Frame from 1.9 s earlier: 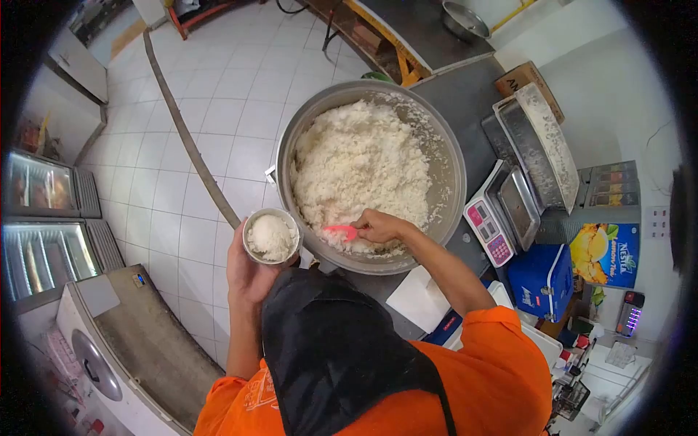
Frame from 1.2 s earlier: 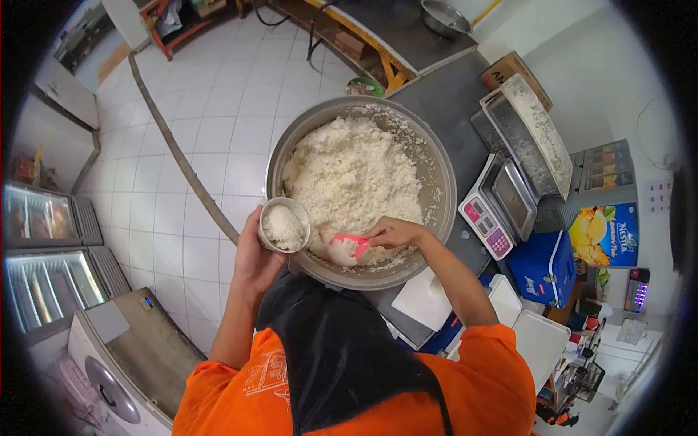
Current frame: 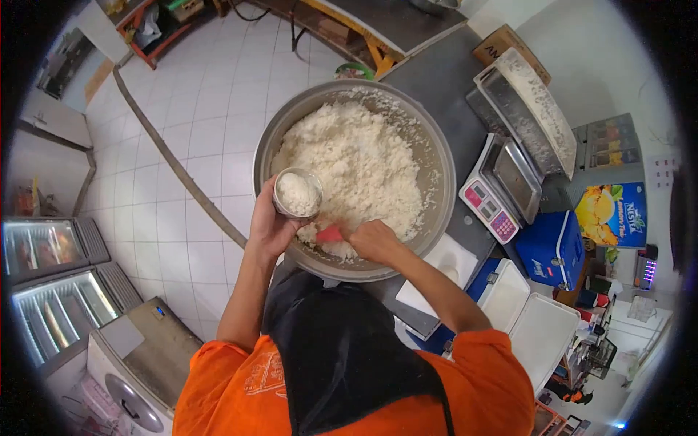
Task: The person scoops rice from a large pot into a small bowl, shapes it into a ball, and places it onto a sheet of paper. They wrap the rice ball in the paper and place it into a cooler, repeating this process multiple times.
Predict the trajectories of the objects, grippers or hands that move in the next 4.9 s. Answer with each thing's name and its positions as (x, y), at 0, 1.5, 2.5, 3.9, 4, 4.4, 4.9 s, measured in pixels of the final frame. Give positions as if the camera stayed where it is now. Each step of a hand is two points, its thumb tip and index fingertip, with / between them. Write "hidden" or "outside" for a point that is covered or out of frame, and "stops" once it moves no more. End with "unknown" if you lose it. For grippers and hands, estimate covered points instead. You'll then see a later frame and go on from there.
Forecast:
pink rice scoop: (333, 234) (368, 207) (382, 211) stops
small bowl: (297, 194) (360, 210) (348, 235) (390, 268) stops
white paper sheet: (440, 275) (440, 275) (440, 275) (455, 281) (459, 282) (456, 276) (460, 272)
rice ball: hidden hidden (348, 234) (391, 268) stops
left hand: (275, 177)/(298, 174) (355, 184)/(375, 191) (332, 214)/(356, 209) (430, 301)/(433, 288) (427, 294)/(432, 284) (436, 263)/(434, 256) (446, 291)/(455, 281)
right hand: (355, 239)/(347, 228) (388, 242)/(374, 218) (355, 275)/(395, 223) (442, 301)/(442, 299) (447, 304)/(446, 301) (461, 277)/(460, 278) (458, 265)/(461, 257)

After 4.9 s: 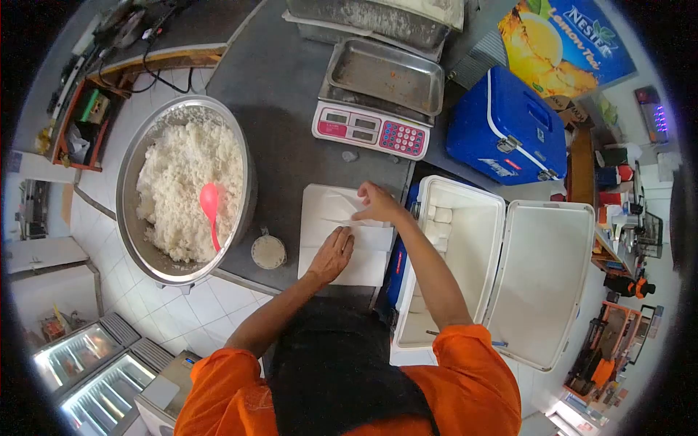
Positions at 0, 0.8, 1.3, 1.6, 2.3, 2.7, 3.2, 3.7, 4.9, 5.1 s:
rice ball: (345, 227) (348, 235) (349, 232) (344, 237) (358, 273) (429, 291) (445, 238) hidden hidden hidden
white paper sheet: (345, 222) (349, 236) (349, 234) (345, 239) (360, 282) (438, 301) (454, 237) hidden hidden hidden
left hand: (350, 251)/(352, 235) (331, 251)/(333, 236) (329, 229)/(334, 221) (334, 250)/(329, 228) (359, 265)/(364, 266) (430, 284)/(435, 280) (440, 256)/(440, 234) (446, 255)/(445, 235) (243, 281)/(251, 282) (248, 255)/(264, 257)
right hand: (357, 212)/(360, 202) (363, 250)/(363, 244) (369, 234)/(369, 231) (344, 252)/(360, 230) (354, 293)/(371, 268) (429, 304)/(447, 284) (440, 219)/(444, 205) (423, 212)/(420, 210) (258, 272)/(282, 234) (265, 274)/(291, 234)

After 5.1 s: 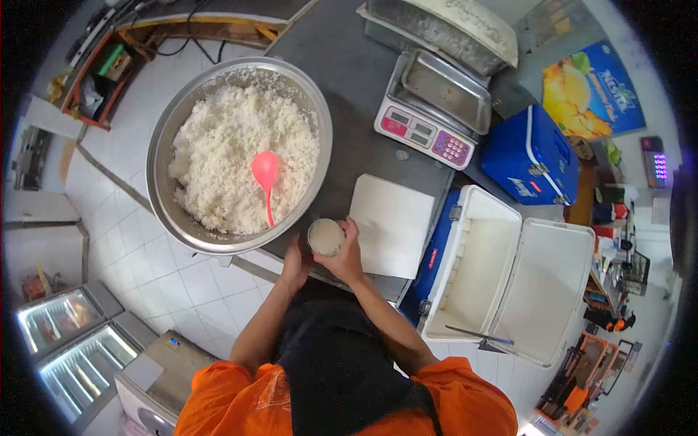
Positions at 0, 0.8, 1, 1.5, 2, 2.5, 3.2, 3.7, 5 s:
pink rice scoop: (265, 174) (265, 174) (265, 174) (263, 166) (284, 154) (227, 138) (216, 147) (227, 186) (227, 147)
small bowl: (326, 237) (398, 218) (368, 240) (218, 292) (157, 222) (152, 205) (153, 203) (150, 202) (187, 169)
rice ball: (326, 237) (380, 228) (392, 226) stops
left hand: (297, 233)/(312, 237) (412, 238)/(413, 213) (382, 245)/(358, 222) (199, 293)/(218, 278) (141, 213)/(151, 209) (151, 199)/(150, 189) (150, 198)/(153, 188) (150, 198)/(146, 185) (170, 160)/(184, 149)
right hand: (315, 254)/(350, 217) (398, 324)/(428, 313) (405, 312)/(418, 301) (257, 186)/(262, 179) (278, 161)/(289, 155) (224, 146)/(232, 147) (207, 148)/(224, 149) (228, 189)/(230, 182) (223, 150)/(219, 133)

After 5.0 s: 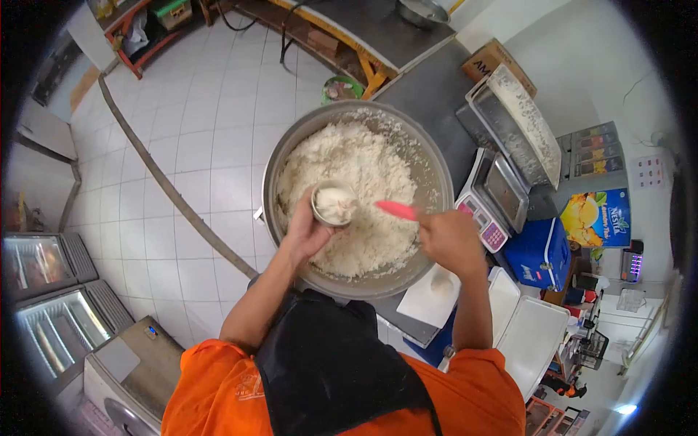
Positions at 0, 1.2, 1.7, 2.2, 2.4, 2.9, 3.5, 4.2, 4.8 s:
pink rice scoop: (399, 210) (350, 211) (367, 227) (364, 217) (360, 211) (356, 212) (360, 212) (365, 242) (369, 245)
small bowl: (333, 205) (341, 212) (350, 210) (353, 217) (354, 222) (341, 209) (353, 225) (394, 287) (407, 272)
left hand: (315, 186)/(337, 184) (330, 194)/(348, 195) (338, 190)/(355, 193) (346, 193)/(361, 198) (346, 196)/(360, 201) (330, 190)/(347, 190) (345, 200)/(363, 202) (380, 259)/(401, 267) (441, 277)/(439, 278)
right hand: (428, 227)/(415, 204) (364, 236)/(362, 215) (383, 234)/(381, 237) (385, 228)/(382, 232) (384, 224)/(382, 226) (378, 231)/(367, 237) (393, 232)/(387, 235) (379, 311)/(446, 280) (399, 285)/(431, 267)

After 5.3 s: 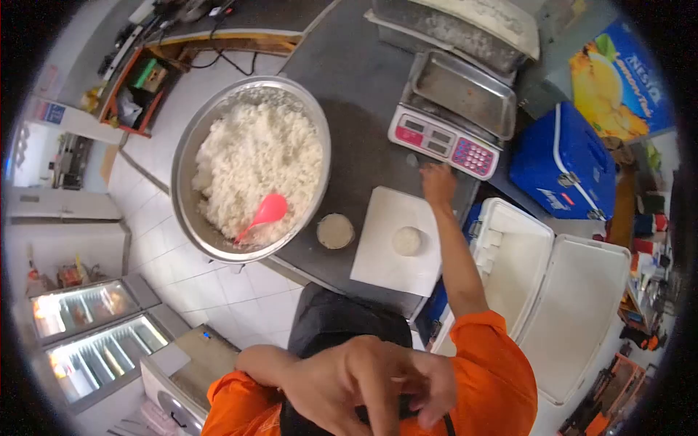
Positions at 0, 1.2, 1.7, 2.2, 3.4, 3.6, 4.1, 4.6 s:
white paper sheet: (399, 241) (406, 243) (407, 244) (409, 237) (411, 226) (411, 226) (404, 234) (409, 243)
left hand: outside (390, 278)/(386, 260) (392, 270)/(386, 255) (390, 224)/(394, 213) (410, 261)/(413, 242) (410, 261)/(413, 241) (407, 258)/(409, 242) (398, 257)/(410, 245)
right hand: (422, 172)/(426, 169) (419, 271)/(421, 270) (423, 265)/(425, 266) (436, 240)/(437, 236) (428, 216)/(427, 207) (431, 221)/(429, 214) (416, 243)/(415, 238) (412, 255)/(416, 246)

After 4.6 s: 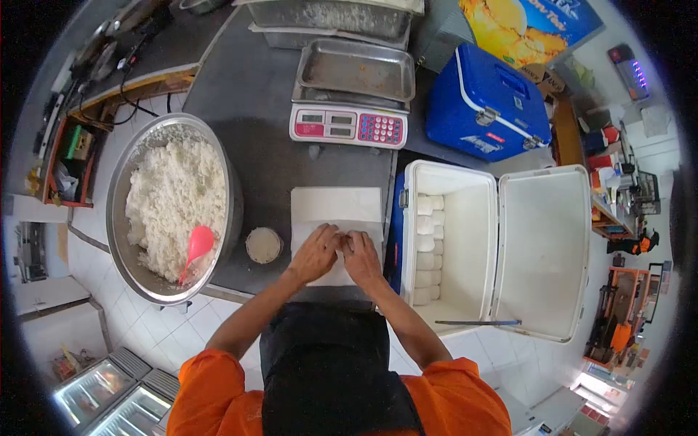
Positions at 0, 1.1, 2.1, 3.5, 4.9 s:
rice ball: (340, 239) (339, 238) (338, 252) (425, 225) (419, 223)
white paper sheet: (338, 234) (338, 238) (353, 258) (440, 226) (436, 216)
left hand: (331, 251)/(338, 235) (324, 252)/(324, 236) (347, 247)/(357, 251) (423, 223)/(424, 213) (438, 226)/(434, 214)
right hand: (345, 245)/(347, 235) (354, 247)/(356, 229) (345, 276)/(367, 249) (452, 217)/(469, 218) (431, 197)/(434, 200)

